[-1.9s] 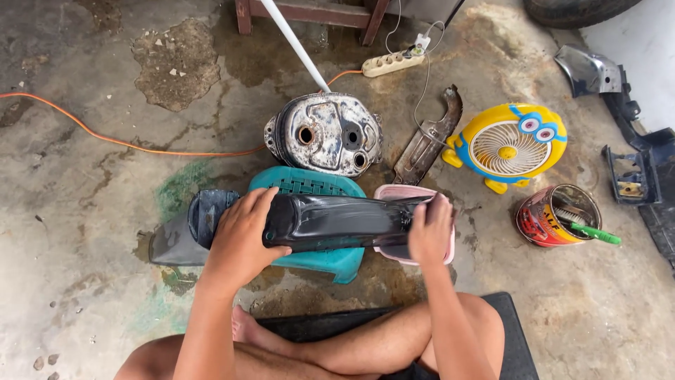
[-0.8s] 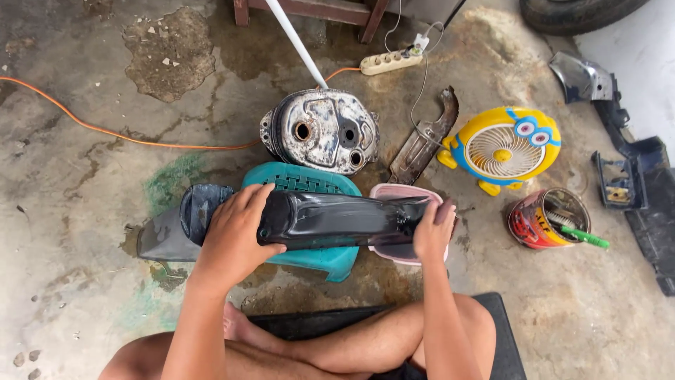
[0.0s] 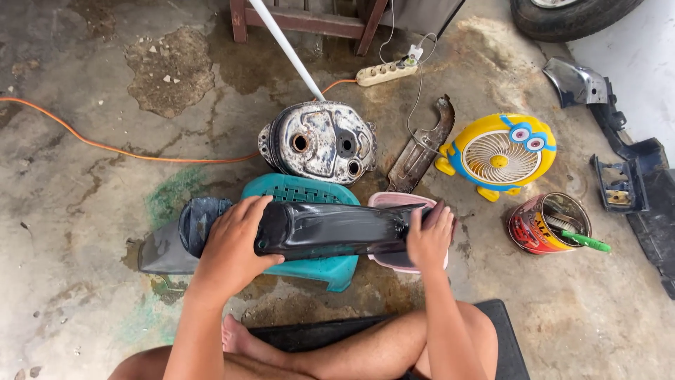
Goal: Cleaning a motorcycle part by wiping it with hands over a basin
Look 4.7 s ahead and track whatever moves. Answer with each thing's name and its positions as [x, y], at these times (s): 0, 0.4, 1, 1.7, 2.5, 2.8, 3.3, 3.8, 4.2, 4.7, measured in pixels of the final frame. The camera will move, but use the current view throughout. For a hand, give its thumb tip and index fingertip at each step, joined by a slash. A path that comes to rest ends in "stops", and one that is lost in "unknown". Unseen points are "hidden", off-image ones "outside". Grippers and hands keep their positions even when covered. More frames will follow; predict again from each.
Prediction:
folded reddish-brown sandpaper: [436, 213] [435, 211] [429, 210] [440, 211] [434, 215] [441, 212] [428, 216] [441, 220] [443, 229] [433, 230]
right hand: [417, 215]/[441, 209] [422, 216]/[424, 208] [416, 213]/[424, 207] [430, 197]/[436, 204] [422, 211]/[443, 208] [432, 206]/[443, 200] [413, 216]/[438, 208] [429, 213]/[435, 208] [427, 219]/[452, 222] [413, 219]/[440, 228]

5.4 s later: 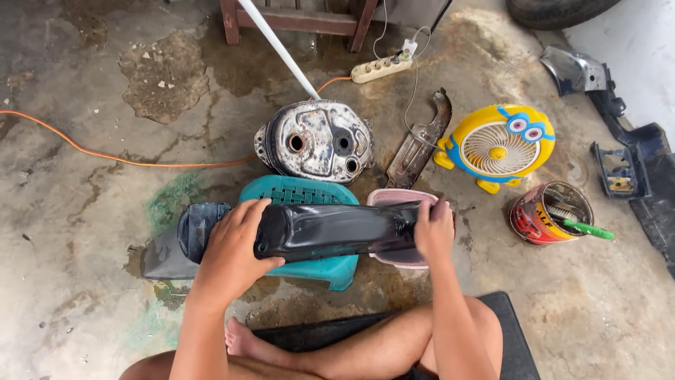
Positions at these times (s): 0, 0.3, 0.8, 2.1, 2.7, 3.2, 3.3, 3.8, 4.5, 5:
black plastic motorcycle fender: [310, 230] [310, 232] [308, 229] [310, 228] [302, 228] [297, 225] stops
folded reddish-brown sandpaper: [439, 208] [437, 209] [442, 208] [440, 205] [447, 217] [444, 217] [452, 223] [441, 236] [443, 212] [417, 208]
left hand: [280, 261]/[270, 199] [281, 264]/[271, 202] [279, 259]/[268, 199] [281, 261]/[269, 200] [274, 261]/[260, 199] [267, 259]/[253, 197] stops
right hand: [426, 215]/[430, 209] [422, 203]/[439, 204] [421, 204]/[443, 197] [432, 196]/[436, 196] [461, 217]/[448, 207] [463, 208]/[436, 199] [496, 222]/[443, 200] [482, 222]/[434, 200] [445, 213]/[447, 205] [411, 222]/[417, 202]

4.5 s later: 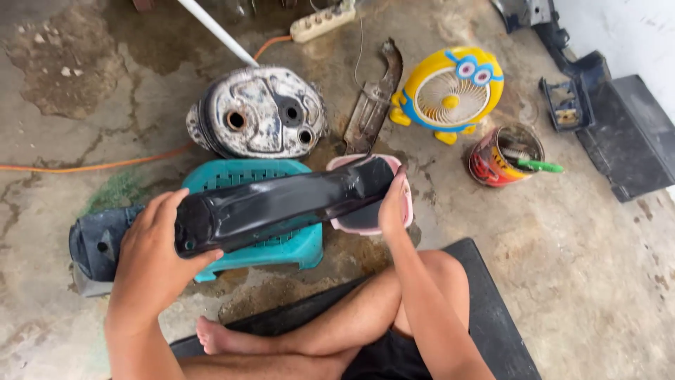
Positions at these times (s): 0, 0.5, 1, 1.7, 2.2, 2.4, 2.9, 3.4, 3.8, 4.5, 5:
folded reddish-brown sandpaper: [401, 174] [373, 176] [376, 169] [390, 159] [380, 167] [371, 171] [361, 175] [351, 181] [349, 191] [352, 180] [343, 190]
left hand: [216, 254]/[185, 191] [215, 255]/[184, 193] [220, 255]/[188, 194] [220, 256]/[193, 192] [221, 254]/[192, 193] [219, 254]/[191, 194] [220, 254]/[192, 194] [218, 252]/[190, 192] [221, 253]/[193, 194] [220, 253]/[191, 193] [235, 251]/[193, 195]
right hand: [402, 175]/[405, 167] [367, 191]/[373, 168] [365, 174]/[385, 155] [383, 162]/[389, 149] [376, 171]/[384, 155] [362, 191]/[372, 168] [357, 190]/[363, 166] [345, 197]/[351, 173] [368, 186]/[343, 173] [357, 192]/[351, 168] [358, 199]/[344, 173]

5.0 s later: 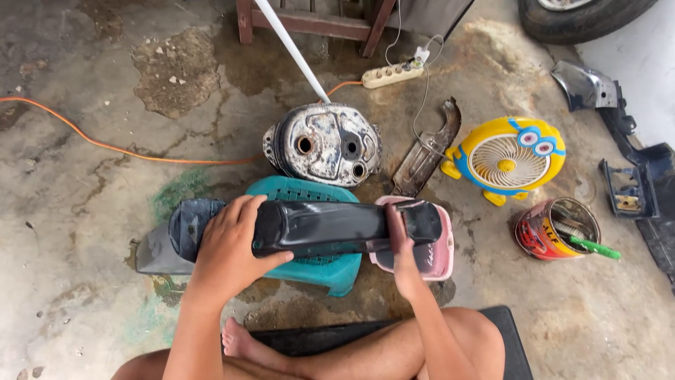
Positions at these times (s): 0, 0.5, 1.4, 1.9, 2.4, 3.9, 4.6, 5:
folded reddish-brown sandpaper: [393, 222] [397, 221] [401, 218] [398, 222] [398, 212] [404, 216] [402, 229] [412, 224]
right hand: [408, 233]/[397, 205] [406, 227]/[394, 205] [415, 218]/[393, 198] [411, 220]/[397, 200] [409, 218]/[397, 199] [414, 216]/[398, 198] [397, 228]/[406, 215] [401, 228]/[416, 215]

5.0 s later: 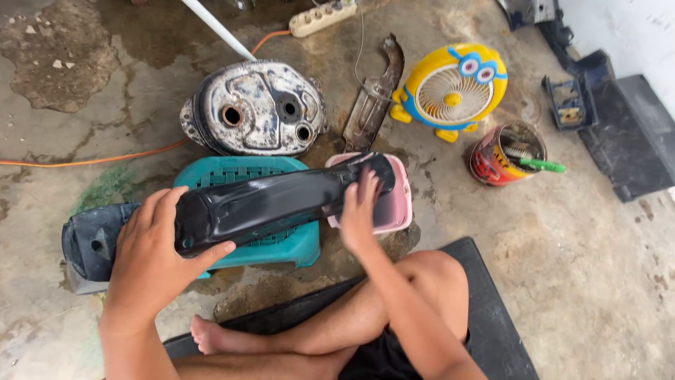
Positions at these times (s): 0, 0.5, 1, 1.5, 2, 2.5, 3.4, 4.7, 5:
folded reddish-brown sandpaper: [364, 182] [354, 182] [374, 159] [371, 156] [362, 170] [363, 184] [381, 202] [387, 161] [324, 186]
left hand: [228, 247]/[182, 189] [227, 248]/[183, 190] [228, 247]/[183, 191] [226, 246]/[182, 190] [227, 246]/[184, 190] [226, 246]/[182, 188] [216, 251]/[176, 193] stops
right hand: [353, 187]/[368, 170] [348, 180]/[364, 166] [370, 160]/[370, 149] [361, 159]/[371, 149] [355, 174]/[364, 156] [353, 176]/[374, 164] [375, 179]/[368, 183] [382, 169]/[375, 170] [310, 215]/[317, 164]

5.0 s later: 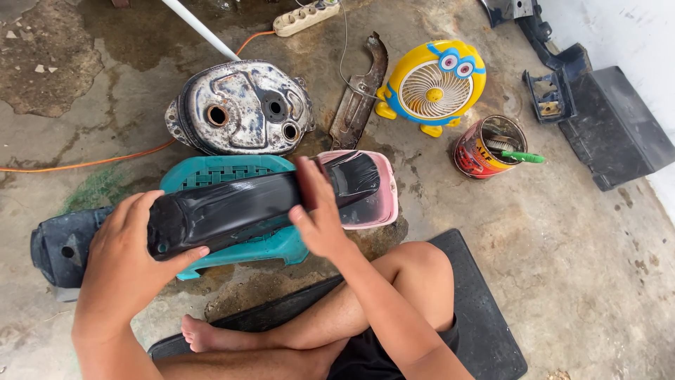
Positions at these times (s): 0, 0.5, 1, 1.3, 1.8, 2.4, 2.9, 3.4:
folded reddish-brown sandpaper: [306, 182] [333, 176] [352, 167] [343, 173] [342, 175] [363, 163] [356, 162] [365, 158]
left hand: [201, 252]/[159, 194] [207, 250]/[167, 192] [208, 250]/[170, 193] stops
right hand: [293, 209]/[299, 160] [331, 191]/[335, 161] [337, 178]/[357, 152] [334, 183]/[351, 152] [332, 188]/[348, 154] [342, 180]/[360, 151] [343, 174]/[358, 149] [353, 164]/[359, 145]

